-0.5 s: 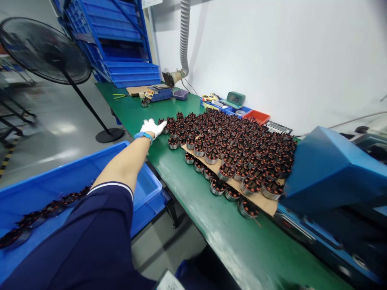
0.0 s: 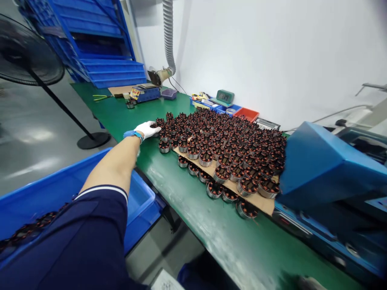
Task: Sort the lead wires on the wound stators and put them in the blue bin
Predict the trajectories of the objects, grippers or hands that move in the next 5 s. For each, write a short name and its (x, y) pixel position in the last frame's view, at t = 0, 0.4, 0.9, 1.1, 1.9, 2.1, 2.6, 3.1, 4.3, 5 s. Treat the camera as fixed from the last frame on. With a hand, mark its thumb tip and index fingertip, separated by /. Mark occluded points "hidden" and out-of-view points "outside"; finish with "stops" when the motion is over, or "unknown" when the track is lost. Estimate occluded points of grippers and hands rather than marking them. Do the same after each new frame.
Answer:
bunch of copper-wound stators: (156, 127) (153, 145) (159, 162) (158, 160) (211, 230) outside outside outside hidden hidden
left hand: (162, 130)/(156, 126) (159, 152)/(158, 138) (157, 179)/(163, 150) (155, 179)/(163, 146) (209, 246)/(215, 215) outside/(286, 272) outside outside outside outside

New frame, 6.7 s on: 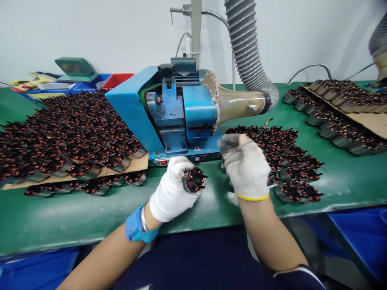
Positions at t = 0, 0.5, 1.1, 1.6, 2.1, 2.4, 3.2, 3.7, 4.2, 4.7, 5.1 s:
copper-wound black stator: (193, 180) (196, 167) (199, 150) (198, 171) (194, 175) (193, 170) (195, 150) (197, 154) (192, 173) (190, 173) (191, 168)
left hand: (200, 181)/(193, 167) (199, 168)/(192, 156) (204, 154)/(198, 141) (204, 174)/(199, 160) (207, 179)/(197, 162) (203, 178)/(194, 155) (200, 156)/(192, 139) (200, 162)/(195, 143) (205, 182)/(197, 160) (206, 185)/(199, 165) (203, 175)/(189, 152)
right hand: (239, 138)/(229, 142) (197, 146)/(194, 146) (201, 131)/(198, 134) (203, 150)/(198, 151) (242, 154)/(242, 165) (205, 163)/(200, 160) (198, 133)/(195, 135) (201, 138)/(197, 139) (208, 182)/(200, 165) (216, 164)/(212, 163) unknown

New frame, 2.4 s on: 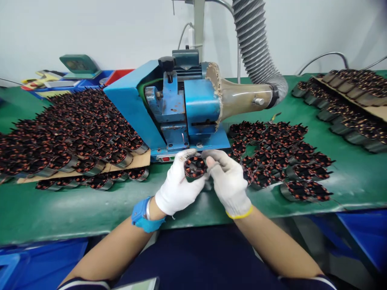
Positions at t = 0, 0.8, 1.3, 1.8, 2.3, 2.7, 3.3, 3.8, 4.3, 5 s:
copper-wound black stator: (195, 167) (196, 146) (199, 151) (194, 170) (192, 170) (193, 165) (193, 146) (196, 143) (194, 159) (73, 233)
left hand: (205, 175)/(196, 152) (202, 153)/(193, 136) (202, 159)/(197, 140) (207, 180)/(199, 157) (208, 182)/(200, 162) (204, 173)/(190, 149) (198, 156)/(188, 134) (201, 151)/(190, 133) (202, 166)/(190, 146) (97, 230)/(88, 215)
right hand: (207, 160)/(202, 157) (200, 129)/(197, 131) (203, 135)/(199, 135) (210, 179)/(202, 163) (218, 161)/(215, 161) unknown

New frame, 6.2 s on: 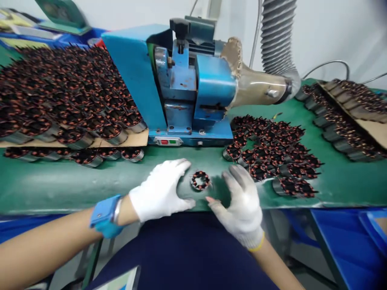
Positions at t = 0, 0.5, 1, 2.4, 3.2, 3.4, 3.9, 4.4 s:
copper-wound black stator: (200, 181) (194, 180) (206, 147) (197, 149) (201, 158) (197, 155) (199, 139) (200, 131)
left hand: (192, 201)/(189, 164) (198, 186)/(199, 170) (214, 158)/(204, 134) (211, 162)/(201, 140) (219, 168)/(201, 143) (211, 161)/(197, 141) (205, 143)/(200, 128) (205, 131)/(198, 118)
right hand: (211, 197)/(223, 175) (206, 180)/(201, 170) (197, 158)/(213, 133) (192, 187)/(210, 140) (249, 133)/(238, 141) (221, 135)/(213, 135) (212, 120)/(209, 121) (212, 111)/(210, 113)

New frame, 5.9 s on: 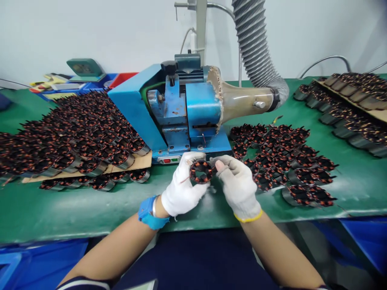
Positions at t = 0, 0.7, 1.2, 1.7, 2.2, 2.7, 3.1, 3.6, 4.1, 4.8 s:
copper-wound black stator: (201, 172) (200, 168) (199, 160) (199, 148) (202, 146) (205, 175) (208, 178) (204, 174) (204, 171) (199, 153)
left hand: (208, 181)/(204, 158) (207, 172)/(199, 154) (202, 165)/(196, 146) (202, 154)/(197, 135) (204, 153)/(199, 135) (216, 185)/(207, 163) (220, 200)/(215, 168) (213, 188)/(210, 162) (215, 181)/(206, 155) (201, 155)/(193, 139)
right hand: (219, 161)/(216, 160) (209, 147)/(202, 148) (202, 143)/(198, 143) (204, 130)/(200, 131) (206, 131)/(203, 131) (218, 178)/(217, 167) (227, 188)/(220, 179) (226, 180)/(224, 170) (223, 165)/(221, 164) (203, 135)/(200, 134)

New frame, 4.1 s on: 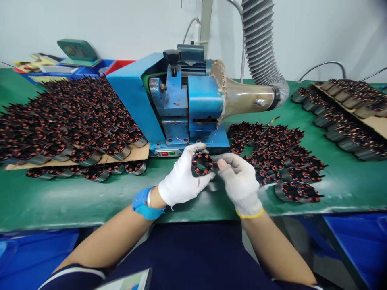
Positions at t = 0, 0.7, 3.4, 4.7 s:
copper-wound black stator: (202, 164) (198, 147) hidden hidden
copper-wound black stator: hidden hidden (216, 173) (196, 167)
left hand: (212, 175)/(205, 149) (199, 149)/(193, 133) (191, 197)/(194, 174) (210, 175)/(197, 157)
right hand: (221, 159)/(219, 159) (203, 129)/(200, 128) (220, 179)/(220, 174) (215, 177)/(221, 162)

